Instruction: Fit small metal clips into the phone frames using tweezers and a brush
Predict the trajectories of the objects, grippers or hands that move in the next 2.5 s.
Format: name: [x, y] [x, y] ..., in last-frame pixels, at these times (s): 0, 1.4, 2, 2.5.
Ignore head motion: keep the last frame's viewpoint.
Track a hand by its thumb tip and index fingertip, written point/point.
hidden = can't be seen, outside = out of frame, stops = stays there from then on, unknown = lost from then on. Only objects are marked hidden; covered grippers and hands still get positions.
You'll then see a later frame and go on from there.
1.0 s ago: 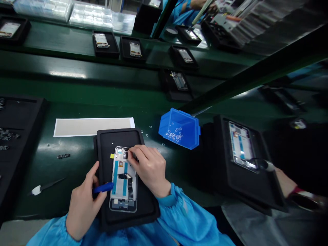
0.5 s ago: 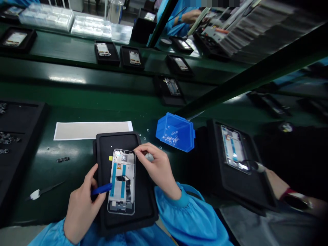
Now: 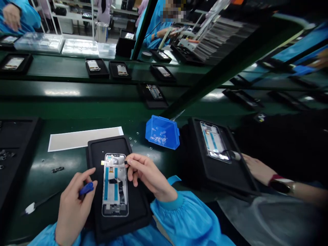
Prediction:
blue-handled brush: [86, 189] [113, 169] [91, 183] [83, 190]
small black phone component: [126, 162] [122, 168] [125, 170] hidden
left hand: [94, 181]/[94, 170] [120, 168]/[123, 167] [100, 170]/[108, 167] [105, 180]/[101, 178]
right hand: [125, 159]/[126, 164] [125, 169]/[123, 170] [130, 171]/[126, 172] [134, 184]/[121, 179]

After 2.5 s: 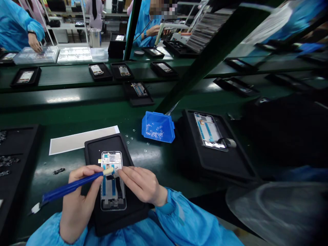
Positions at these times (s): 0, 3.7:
blue-handled brush: [77, 184] outside
left hand: [97, 175]/[93, 173] outside
right hand: [125, 177]/[114, 174] outside

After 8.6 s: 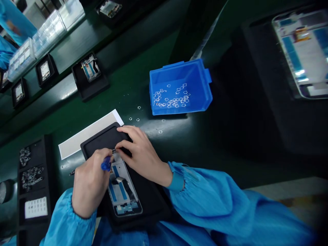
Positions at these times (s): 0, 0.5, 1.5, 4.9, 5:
blue-handled brush: [107, 164] [101, 163] hidden outside outside
black tray with phone frame, black cable: [123, 182] [123, 182] [123, 182] [48, 208] [41, 220]

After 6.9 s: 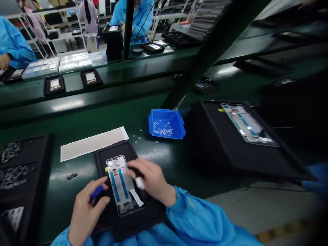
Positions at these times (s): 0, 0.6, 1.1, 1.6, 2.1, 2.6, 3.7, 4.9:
blue-handled brush: [97, 192] [115, 142] [123, 139] [125, 140] [125, 140] [126, 140] [124, 136] [117, 153]
black tweezers with white tag: [137, 179] [138, 128] [138, 128] [138, 125] [134, 126] [135, 125] [148, 129] [139, 158]
left hand: [108, 192]/[108, 181] [118, 142]/[115, 142] [118, 139]/[124, 135] [119, 139]/[126, 135] [119, 140]/[125, 135] [120, 140]/[125, 135] [120, 138]/[124, 133] [118, 156]/[115, 160]
right hand: [130, 168]/[126, 166] [132, 124]/[133, 127] [132, 122]/[134, 126] [130, 119]/[132, 123] [127, 123]/[130, 124] [127, 123]/[130, 125] [139, 122]/[142, 128] [127, 154]/[131, 159]

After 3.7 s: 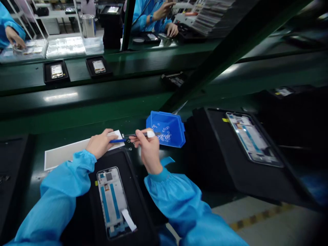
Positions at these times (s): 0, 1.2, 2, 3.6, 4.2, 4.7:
blue-handled brush: [117, 141] [109, 161] [113, 162] [52, 193] [70, 114] [116, 149]
black tweezers with white tag: [145, 135] [130, 168] [130, 168] [166, 164] [146, 156] [134, 129]
black tray with phone frame, white strip: [116, 201] [116, 201] [116, 201] [102, 185] [73, 103] [67, 108]
left hand: [112, 143]/[117, 137] [109, 165]/[105, 169] [109, 166]/[107, 166] [72, 180]/[70, 166] [75, 120]/[75, 119] [107, 145]/[117, 140]
right hand: [136, 129]/[138, 135] [119, 165]/[123, 171] [120, 166]/[123, 172] [164, 158]/[156, 161] [139, 149]/[138, 151] [124, 126]/[129, 129]

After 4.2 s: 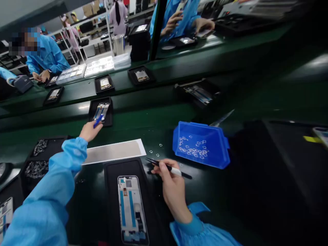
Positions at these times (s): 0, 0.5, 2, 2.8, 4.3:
blue-handled brush: [98, 121] [137, 157] [128, 164] [130, 169] [107, 219]
black tweezers with white tag: [170, 169] [157, 139] [152, 179] [151, 177] [161, 183]
left hand: [101, 126]/[101, 125] [128, 151]/[138, 148] [129, 170]/[128, 174] [129, 172]/[127, 175] [108, 217]/[106, 198]
right hand: [161, 160]/[160, 162] [145, 135]/[151, 139] [139, 174]/[145, 180] [140, 173]/[144, 178] [153, 175]/[154, 177]

